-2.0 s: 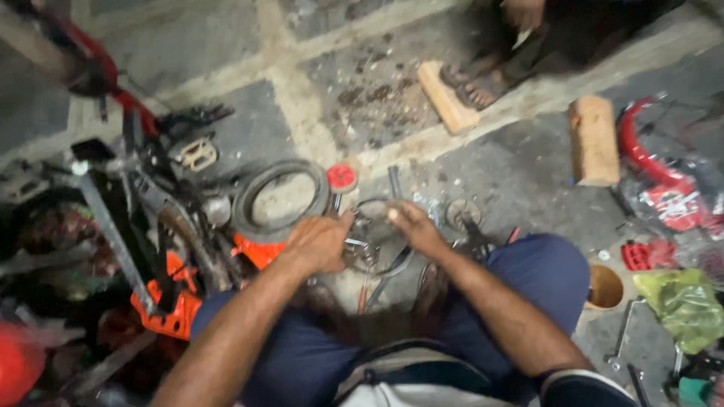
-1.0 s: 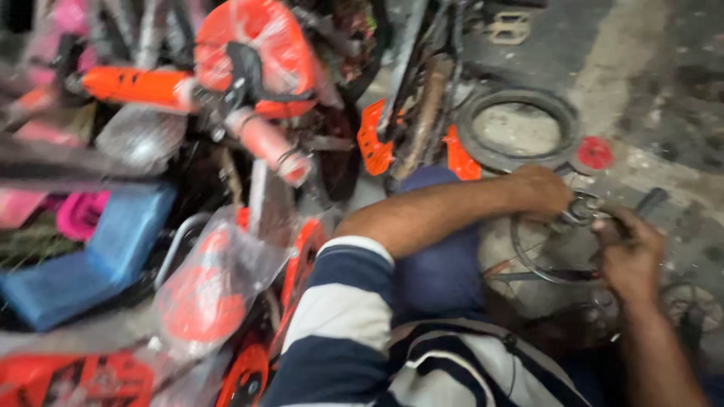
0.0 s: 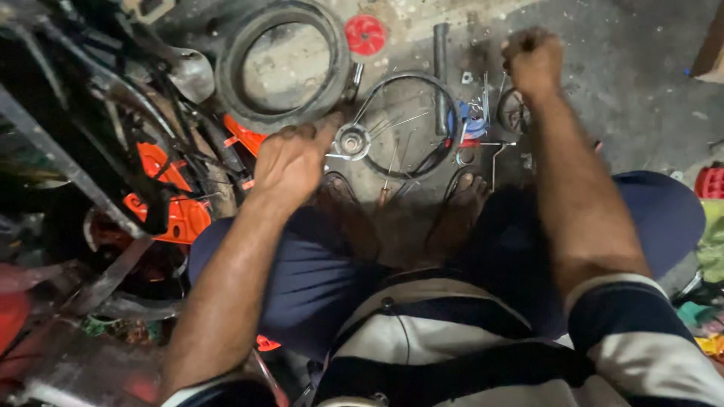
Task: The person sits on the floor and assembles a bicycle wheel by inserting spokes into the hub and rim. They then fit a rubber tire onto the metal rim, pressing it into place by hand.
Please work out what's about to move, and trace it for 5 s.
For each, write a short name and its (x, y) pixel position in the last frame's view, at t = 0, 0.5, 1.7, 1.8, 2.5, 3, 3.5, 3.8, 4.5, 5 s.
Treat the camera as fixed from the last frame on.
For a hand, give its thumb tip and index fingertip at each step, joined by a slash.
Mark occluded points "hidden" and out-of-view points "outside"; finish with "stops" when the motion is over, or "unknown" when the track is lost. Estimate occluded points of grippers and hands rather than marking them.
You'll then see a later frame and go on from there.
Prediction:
metal wheel hub with spokes: (352, 141) (348, 134) (362, 170) (362, 173) (373, 187) (372, 193) (373, 191) (371, 188) (367, 178) (364, 176)
small bunch of steel spokes: hidden (495, 93) (503, 124) (477, 149) (408, 210) (385, 209) (378, 209) (376, 201) (407, 188) (387, 177)
left hand: (316, 145)/(333, 115) (315, 143)/(331, 107) (330, 167)/(346, 143) (332, 170)/(347, 146) (343, 176)/(348, 164) (345, 181)/(350, 171) (345, 179)/(346, 171) (343, 176)/(350, 168) (332, 171)/(341, 163) (332, 174)/(340, 161)
right hand: (505, 44)/(509, 47) (493, 109)/(498, 105) (502, 123)/(487, 116) (470, 150)/(462, 136) (402, 203)/(390, 197) (374, 212)/(365, 202) (373, 214)/(363, 203) (371, 194)/(354, 185) (392, 186)/(391, 183) (387, 178)/(380, 177)

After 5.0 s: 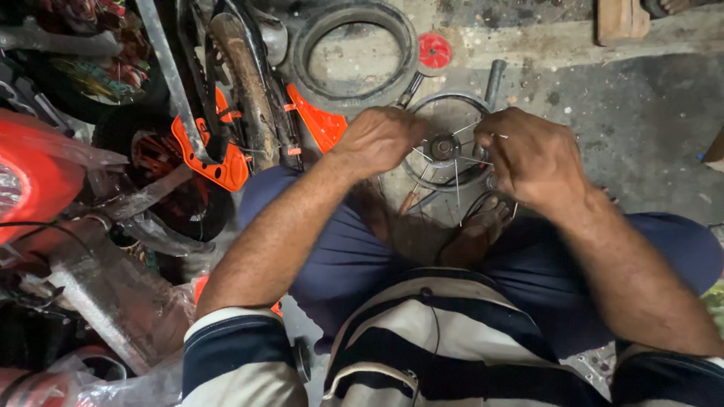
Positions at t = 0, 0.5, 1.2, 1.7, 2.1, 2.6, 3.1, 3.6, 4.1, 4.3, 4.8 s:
metal wheel hub with spokes: (442, 148) (441, 145) (442, 137) (442, 135) (442, 128) (425, 128) (422, 127) (421, 126) (427, 138) stops
small bunch of steel spokes: (492, 136) (508, 113) (485, 100) (479, 132) hidden hidden hidden hidden hidden hidden hidden
thin steel spoke: hidden hidden hidden hidden hidden hidden (540, 141) (537, 135) (559, 128) (481, 158) (456, 160)
left hand: (413, 139)/(422, 131) (414, 138)/(417, 131) (413, 130)/(417, 124) (413, 124)/(415, 122) (412, 122)/(415, 116) (396, 121)/(393, 118) (390, 123)/(392, 114) (389, 125)/(394, 114) (396, 130)/(404, 122) (398, 134)/(402, 128) (402, 133)/(402, 131)
right hand: (491, 137)/(486, 134) (505, 113)/(508, 121) (471, 123)/(483, 123) (472, 137)/(471, 136) (464, 138)/(477, 126) (545, 107)/(550, 113) (524, 152)/(529, 151) (537, 138)/(546, 142) (532, 133)/(538, 131) (484, 158)/(478, 152) (464, 161)/(459, 157)

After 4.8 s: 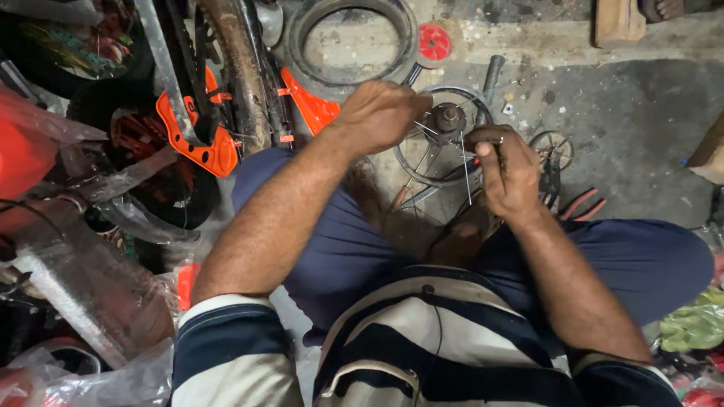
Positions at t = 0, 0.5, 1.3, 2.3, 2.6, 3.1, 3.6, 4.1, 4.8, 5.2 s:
left hand: (419, 112)/(417, 111) (417, 112)/(420, 111) (417, 110)/(422, 107) (420, 95)/(423, 87) (414, 102)/(423, 89) (415, 111)/(418, 100) (419, 118)/(429, 101) (425, 116)/(432, 103) stops
right hand: (484, 142)/(478, 138) (475, 149)/(477, 122) (490, 135)/(498, 112) (462, 156)/(468, 153) (456, 155)/(460, 158) (471, 154)/(474, 149) (452, 156)/(454, 153) (589, 40)/(599, 35) (500, 122)/(504, 117) (498, 126)/(501, 121)

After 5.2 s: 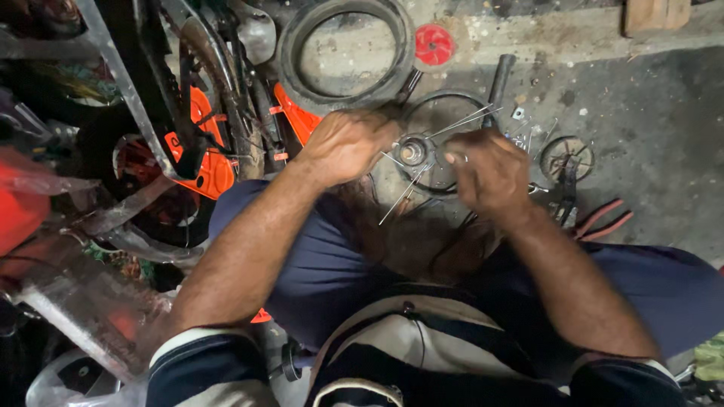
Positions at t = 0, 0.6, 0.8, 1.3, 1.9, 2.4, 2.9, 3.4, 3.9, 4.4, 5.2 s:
metal wheel hub with spokes: (413, 153) (412, 150) (414, 152) (418, 157) (408, 167) (414, 173) (421, 176) (422, 174) (450, 134) (480, 187) (481, 183)
thin steel spoke: (538, 136) (538, 136) (538, 136) (537, 139) (537, 141) (518, 146) (464, 162) hidden hidden hidden hidden
left hand: (384, 144)/(389, 131) (382, 142)/(390, 129) (387, 140)/(392, 130) (390, 143)/(391, 134) (384, 151)/(390, 136) (391, 161)/(395, 146) (402, 160)/(404, 147) (400, 160)/(403, 146) (413, 120)/(413, 116) (463, 153)/(474, 135) (465, 157)/(472, 144)
right hand: (452, 153)/(452, 150) (608, 71)/(608, 80) (556, 122)/(568, 119) (524, 146)/(540, 140) (526, 152)/(553, 141) (537, 52)/(537, 37) (446, 154)/(439, 141) (489, 128)/(471, 108) (500, 153)/(511, 112) (559, 168)/(552, 129) (495, 162)/(491, 146)

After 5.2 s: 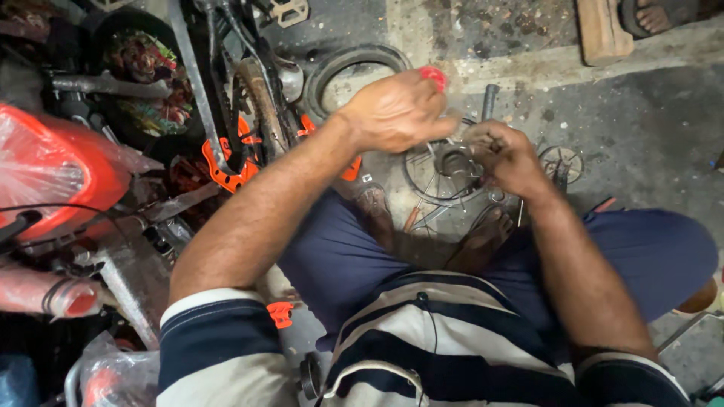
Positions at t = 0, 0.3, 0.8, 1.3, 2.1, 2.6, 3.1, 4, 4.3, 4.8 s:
metal wheel hub with spokes: (455, 163) (436, 170) (446, 171) (457, 162) (473, 154) (449, 143) (428, 133) (418, 125) (411, 129) (408, 130)
few loose steel spokes: hidden hidden hidden hidden hidden hidden hidden (536, 155) (535, 140) (531, 106)
left hand: (431, 129)/(435, 116) (417, 137)/(431, 124) (426, 133)/(427, 123) (431, 113)/(428, 111) (480, 174)/(480, 133) (487, 148)/(489, 132) (433, 98)/(428, 106) (416, 92)/(411, 109) (413, 98)/(409, 112) (405, 90)/(406, 114)
right hand: (470, 152)/(466, 139) (472, 156)/(469, 146) (476, 160)/(469, 119) (442, 183)/(438, 170) (501, 129)/(507, 121) (496, 98)/(503, 78) (551, 155)/(558, 158) (522, 161)/(544, 162) (517, 160)/(537, 159) (541, 93)/(547, 82)

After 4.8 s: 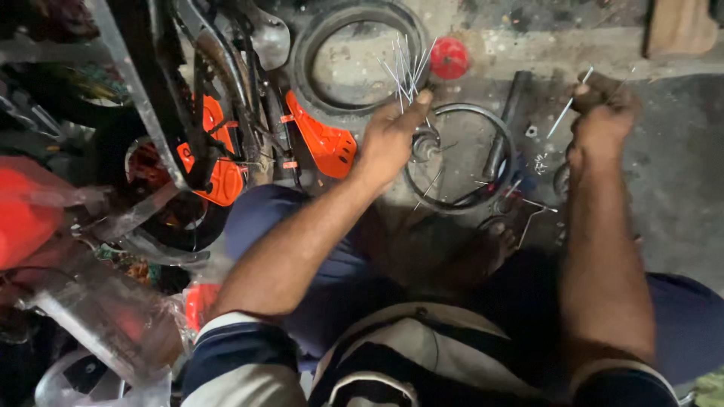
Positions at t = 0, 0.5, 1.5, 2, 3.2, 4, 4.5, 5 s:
metal wheel hub with spokes: (424, 145) (426, 170) (421, 163) (409, 167) (405, 191) (426, 190) (462, 191) (468, 174)
few loose steel spokes: (570, 103) (455, 200) (442, 203) (438, 216) hidden hidden hidden hidden
left hand: (426, 97)/(423, 123) (417, 128)/(428, 144) (403, 126)/(419, 145) (396, 132)/(411, 146) (403, 141)/(421, 162) (436, 138)/(440, 156) (461, 146)/(465, 160) (459, 132)/(466, 139)
right hand: (586, 88)/(596, 75) (462, 199)/(462, 195) (442, 205)/(465, 165) (443, 228)/(450, 225) (520, 187)/(524, 183) (461, 212)/(462, 185) (488, 199)/(435, 186) (453, 218)/(454, 191)

